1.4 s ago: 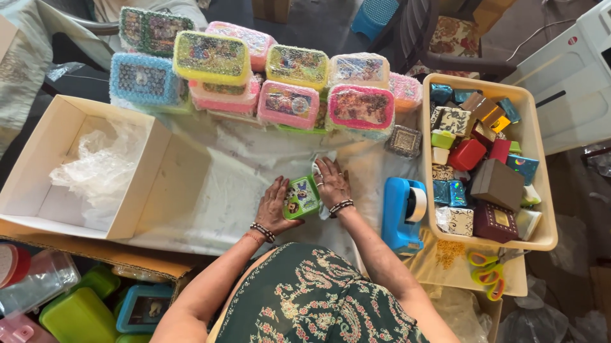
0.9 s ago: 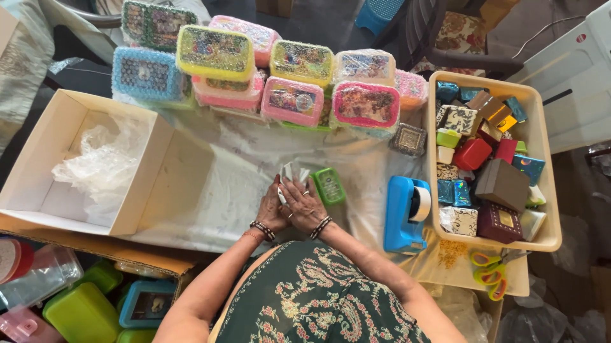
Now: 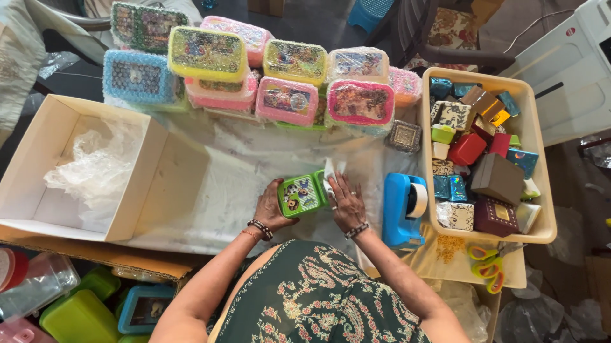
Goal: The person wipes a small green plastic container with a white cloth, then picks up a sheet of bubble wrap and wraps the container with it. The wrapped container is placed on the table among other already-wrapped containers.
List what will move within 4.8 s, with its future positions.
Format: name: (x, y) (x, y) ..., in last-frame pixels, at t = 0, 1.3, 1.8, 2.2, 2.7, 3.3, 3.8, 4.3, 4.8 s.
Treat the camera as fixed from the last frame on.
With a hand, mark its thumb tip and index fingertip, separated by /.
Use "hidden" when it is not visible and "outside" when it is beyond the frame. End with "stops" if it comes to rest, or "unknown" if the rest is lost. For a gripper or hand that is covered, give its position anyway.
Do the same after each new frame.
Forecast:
small green plastic container: (309, 192) (315, 190) (308, 194) (311, 193) (309, 193) (308, 194) (311, 191) (319, 179) (313, 182)
white wiping cloth: (332, 175) (285, 181) (317, 176) (323, 193) (331, 178) (326, 173) (342, 189) (342, 189) (352, 159)
left hand: (298, 220)/(282, 180) (293, 212)/(281, 180) (299, 219)/(282, 179) (299, 219)/(281, 178) (299, 219)/(282, 178) (300, 218)/(282, 179) (301, 219)/(282, 177) (305, 198)/(293, 187) (287, 178)/(285, 172)
right hand: (331, 195)/(330, 177) (281, 218)/(277, 192) (314, 197)/(314, 175) (327, 219)/(320, 203) (334, 195)/(332, 187) (323, 189)/(323, 172) (345, 212)/(343, 198) (330, 192)/(334, 183) (346, 170)/(347, 162)

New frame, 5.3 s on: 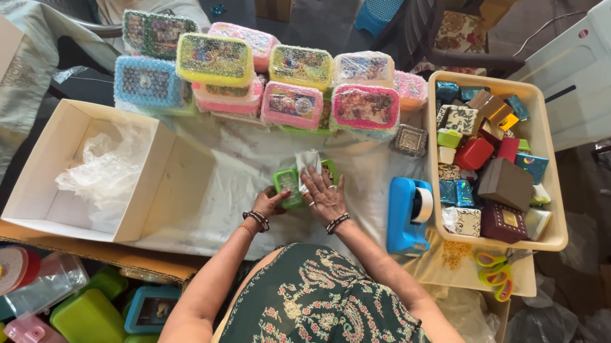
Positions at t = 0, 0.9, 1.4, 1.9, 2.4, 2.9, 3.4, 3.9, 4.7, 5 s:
white wiping cloth: (308, 168) (329, 161) (314, 173) (307, 168) (325, 169) (337, 193) (367, 182) stops
left hand: (288, 191)/(285, 190) (288, 190)/(285, 190) (288, 191)/(285, 191) (290, 191)/(288, 191) (288, 188)/(286, 188) (287, 187)/(285, 186) (286, 186)/(283, 186) (287, 188)/(285, 185) (302, 207)/(308, 176) (311, 207)/(313, 179)
right hand: (305, 194)/(304, 174) (326, 179)/(330, 157) (305, 204)/(305, 181) (293, 197)/(298, 173) (315, 181)/(328, 159) (339, 220)/(331, 198) (344, 208)/(351, 188) (341, 228)/(347, 209) (341, 228)/(347, 210) (394, 256)/(395, 252)

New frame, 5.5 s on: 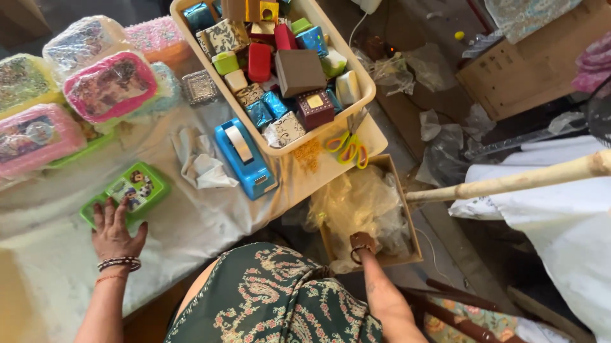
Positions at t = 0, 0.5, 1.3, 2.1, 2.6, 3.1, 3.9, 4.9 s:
sheet of bubble wrap: hidden hidden hidden hidden (374, 205) (344, 206) (194, 203) (326, 203)
left hand: (146, 226)/(126, 196) (149, 227)/(121, 191) (158, 221)/(134, 186) (155, 221)/(133, 188) (161, 207)/(140, 176) (192, 194)/(178, 162) (189, 195)/(190, 182) (133, 194)/(134, 186)
right hand: (352, 235)/(353, 235) (327, 243)/(328, 239) (338, 244)/(345, 249) (335, 238)/(338, 241) (374, 208)/(369, 216) (384, 195)/(378, 207) (215, 227)/(221, 202) (380, 181)/(376, 186)

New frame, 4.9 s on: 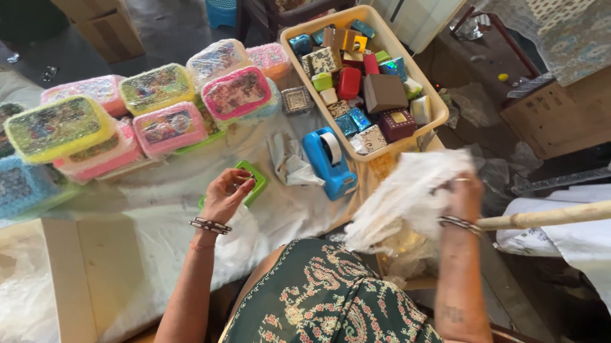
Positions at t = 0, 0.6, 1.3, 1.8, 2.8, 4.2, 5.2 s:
sheet of bubble wrap: (406, 195) (278, 191) (263, 180) (262, 182) (306, 186) (242, 219) (209, 242)
small crumpled piece of clear plastic: hidden (402, 194) (323, 228) (382, 207) (419, 213) hidden hidden
left hand: (252, 183)/(250, 177) (256, 181)/(256, 172) (283, 188)/(292, 180) (259, 170)/(274, 160) (294, 180)/(294, 163) (209, 231)/(204, 209) (197, 219)/(184, 194)
right hand: (461, 172)/(457, 177) (349, 200)/(357, 176) (302, 212)/(296, 196) (402, 209)/(399, 212) (435, 212)/(430, 215) (281, 187)/(280, 177) (249, 222)/(241, 197)

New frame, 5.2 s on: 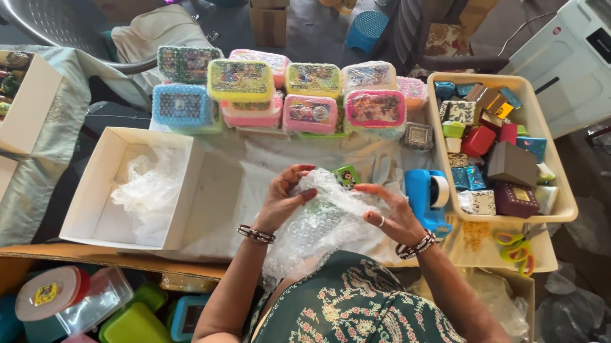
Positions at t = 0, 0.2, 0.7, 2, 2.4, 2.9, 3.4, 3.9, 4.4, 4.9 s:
sheet of bubble wrap: (317, 217) (332, 224) (313, 219) (315, 200) (326, 197) (330, 200) (302, 192) (317, 197) (321, 194) (324, 202)
left hand: (316, 194)/(313, 169) (334, 206)/(333, 177) (308, 191)/(307, 178) (340, 202)/(340, 181) (340, 212)/(344, 181) (345, 223)/(353, 185) (337, 190)/(335, 188) (342, 195)/(347, 186) (363, 223)/(355, 176) (345, 188)/(339, 179)
right hand: (362, 216)/(356, 193) (370, 213)/(360, 182) (359, 207)/(358, 195) (352, 193)/(350, 182) (357, 191)/(353, 179) (358, 202)/(355, 180) (359, 188)/(370, 176) (361, 186)/(359, 183) stops

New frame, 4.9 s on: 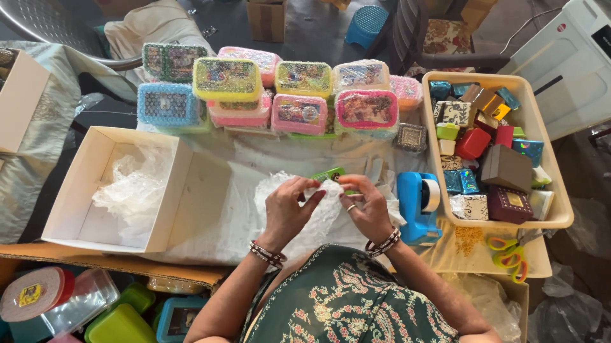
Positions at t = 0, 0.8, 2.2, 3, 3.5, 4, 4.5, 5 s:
sheet of bubble wrap: (304, 208) (315, 202) (318, 211) (325, 219) (325, 220) (330, 224) (328, 224) (325, 226)
left hand: (324, 194)/(317, 184) (347, 221)/(334, 199) (327, 200)/(320, 198) (316, 197)/(315, 188) (320, 193)/(319, 195) (334, 210)/(329, 203) (333, 206)/(331, 200) (335, 211)/(330, 205)
right hand: (340, 196)/(338, 186) (362, 178)/(360, 178) (335, 200)/(331, 190) (355, 197)/(353, 196) (347, 205)/(354, 198) (349, 195)/(347, 192) (346, 196)/(354, 175) (346, 202)/(339, 197)

